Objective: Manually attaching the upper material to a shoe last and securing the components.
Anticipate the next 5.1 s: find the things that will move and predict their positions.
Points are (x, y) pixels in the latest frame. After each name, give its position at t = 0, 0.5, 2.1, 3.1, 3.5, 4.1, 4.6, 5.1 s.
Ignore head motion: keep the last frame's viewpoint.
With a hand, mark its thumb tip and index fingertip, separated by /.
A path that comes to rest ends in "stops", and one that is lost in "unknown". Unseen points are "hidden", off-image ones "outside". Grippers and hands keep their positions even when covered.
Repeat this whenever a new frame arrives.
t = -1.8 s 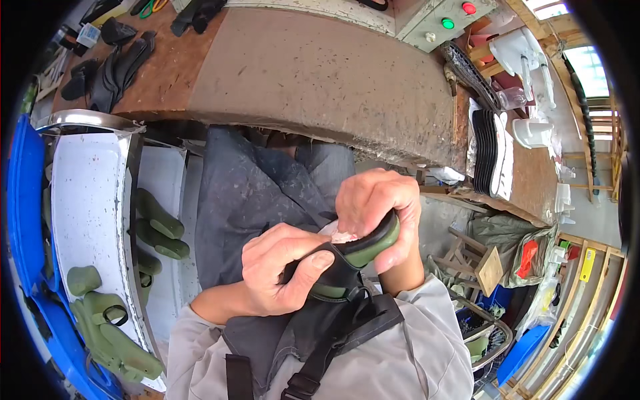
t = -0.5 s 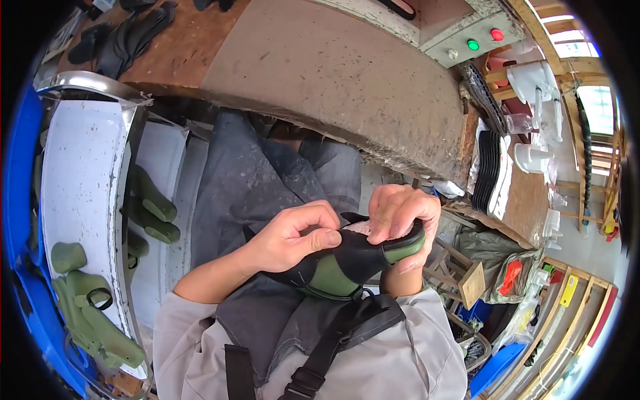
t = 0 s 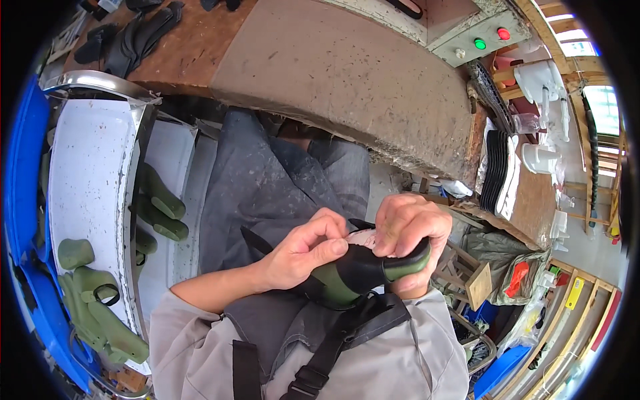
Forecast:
green shoe last with black upper: (355, 268) (357, 273) (280, 241) (298, 215) (320, 203) (327, 162) (307, 192) (300, 203)
left hand: (342, 247)/(337, 253) (354, 267)/(363, 200) (261, 260)/(281, 207) (283, 204)/(301, 176) (317, 121)/(344, 147) (156, 162)/(228, 141) (301, 135)/(276, 149) (314, 144)/(323, 165)
right hand: (390, 289)/(402, 252) (388, 312)/(409, 253) (314, 243)/(313, 243) (314, 178)/(312, 143) (340, 209)/(360, 206) (316, 170)/(355, 136) (290, 206)/(323, 160) (285, 225)/(327, 182)

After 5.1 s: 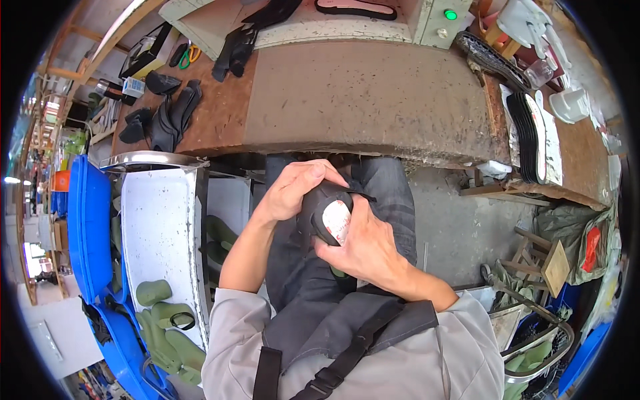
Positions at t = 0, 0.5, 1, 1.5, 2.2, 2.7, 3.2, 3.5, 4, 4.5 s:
green shoe last with black upper: (330, 220) (330, 213) (331, 219) (342, 236) (337, 245) (346, 242) (344, 243) (346, 244) (345, 228) (342, 226)
left hand: (322, 169)/(341, 184) (313, 161)/(341, 183) (317, 178)/(341, 184) (325, 191)/(352, 202) (271, 238)/(340, 192) (330, 191)/(353, 200) (322, 201)/(345, 200) (333, 199)/(349, 201) (326, 172)/(346, 184) (320, 167)/(342, 180)
right hand: (323, 241)/(353, 198) (321, 241)/(353, 199) (321, 246)/(352, 211) (342, 248)/(357, 208) (344, 266)/(361, 228) (343, 247)/(361, 215) (339, 252)/(359, 218) (342, 250)/(339, 217) (358, 221)/(368, 195) (361, 218)/(364, 206)

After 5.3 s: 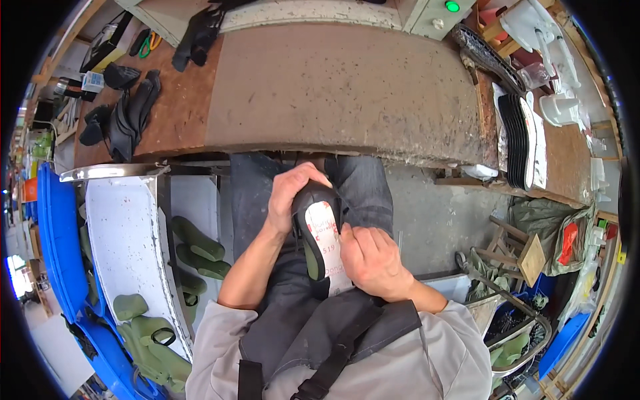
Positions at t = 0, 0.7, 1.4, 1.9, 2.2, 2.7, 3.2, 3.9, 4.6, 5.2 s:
green shoe last with black upper: (322, 238) (329, 245) (339, 233) (341, 240) (339, 235) (327, 248) (327, 249) (320, 246) (313, 258) (311, 277)
left hand: (302, 175)/(326, 187) (307, 179)/(330, 188) (335, 169)/(345, 177) (352, 196)/(355, 187) (336, 190)/(341, 181) (308, 225)/(321, 192) (310, 236)/(319, 195) (295, 237)/(307, 187) (307, 269)/(286, 196) (287, 268)/(308, 224)
right hand: (349, 243)/(347, 227) (344, 225)/(348, 210) (334, 243)/(357, 251) (343, 257)/(362, 267) (339, 252)/(361, 247) (323, 268)/(312, 225) (319, 273)/(309, 222) (313, 274)/(305, 222) (307, 287)/(298, 229) (337, 244)/(315, 204)

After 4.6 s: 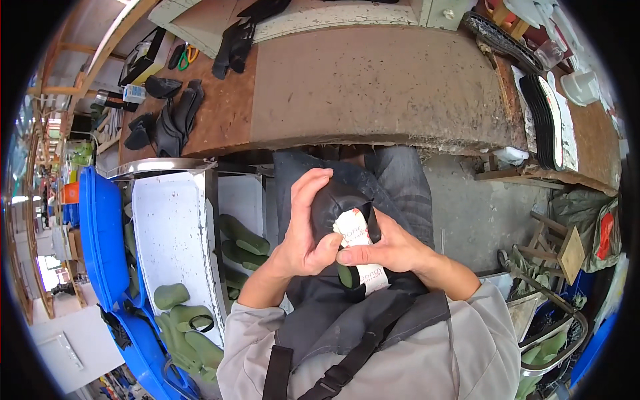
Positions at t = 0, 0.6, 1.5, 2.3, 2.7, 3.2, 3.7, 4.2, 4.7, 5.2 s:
green shoe last with black upper: (350, 235) (346, 247) (358, 240) (380, 236) (370, 246) (366, 253) (392, 208) (412, 96) (407, 120) (375, 170)
left hand: (345, 244)/(324, 176) (324, 237)/(344, 199) (358, 214)/(367, 202) (374, 254)/(380, 169) (365, 271)/(372, 192) (361, 278)/(373, 216) (377, 284)/(411, 141) (410, 91)/(409, 81) (411, 116)/(416, 107) (342, 145)/(390, 155)
right hand: (344, 261)/(338, 213) (371, 217)/(351, 187) (358, 220)/(347, 175) (402, 206)/(383, 155) (374, 239)/(374, 170) (361, 299)/(358, 215) (372, 235)/(385, 132) (382, 183)/(425, 77) (376, 202)/(428, 108) (399, 235)/(411, 191)

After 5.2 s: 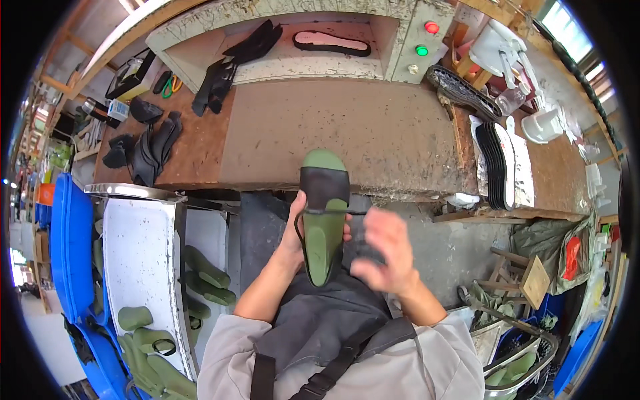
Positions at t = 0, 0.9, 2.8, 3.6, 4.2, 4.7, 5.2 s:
green shoe last with black upper: (324, 215) (294, 257) (142, 37) (143, 1) stops
bare green shoe last: (134, 317) (134, 317) (134, 317) (134, 317) (150, 296) (163, 282) (281, 168)
left hand: (298, 190)/(342, 200) (264, 239)/(319, 241) (146, 47)/(145, 37) (140, 188)/(127, 180) (142, 281)/(150, 288) (154, 267)/(165, 267) (247, 158)/(252, 157)
right hand: (345, 272)/(354, 234) (327, 287)/(308, 279) (330, 163)/(337, 139) (354, 149)/(357, 141) (301, 191)/(302, 173) (188, 290)/(175, 262) (297, 201)/(305, 172)

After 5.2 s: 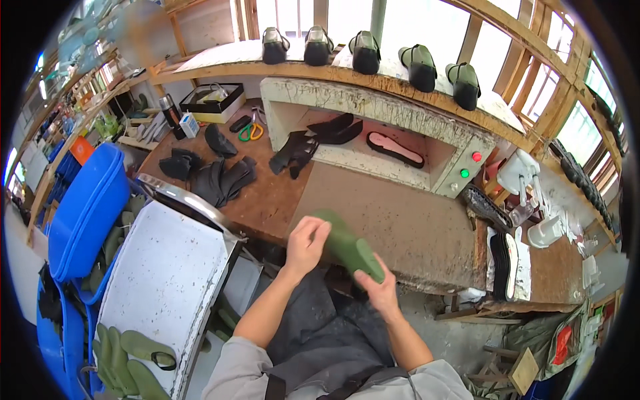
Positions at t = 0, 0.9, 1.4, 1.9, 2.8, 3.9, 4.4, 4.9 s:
bare green shoe last: (346, 245) (355, 229) (351, 231) (356, 239) (362, 312) (362, 305) stops
white insole with black rim: (396, 149) (387, 147) (393, 150) (376, 231) (381, 280) hidden hidden hidden
black leather upper piece: (331, 124) (331, 124) (331, 124) (331, 124) (331, 124) (324, 128) (308, 123) (309, 186)
left hand: (326, 229)/(326, 230) (362, 251)/(341, 220) (350, 248)/(331, 227) (334, 257)/(341, 234) (349, 321)/(370, 321) (330, 129)/(323, 124) (313, 134)/(314, 128) (336, 216)/(342, 208)
right hand: (354, 274)/(361, 253) (404, 168)/(409, 156) (403, 177)/(408, 168) (366, 266)/(365, 249) (367, 282)/(369, 275) (378, 257)/(382, 255) (378, 257)/(382, 256) (354, 220)/(354, 209)

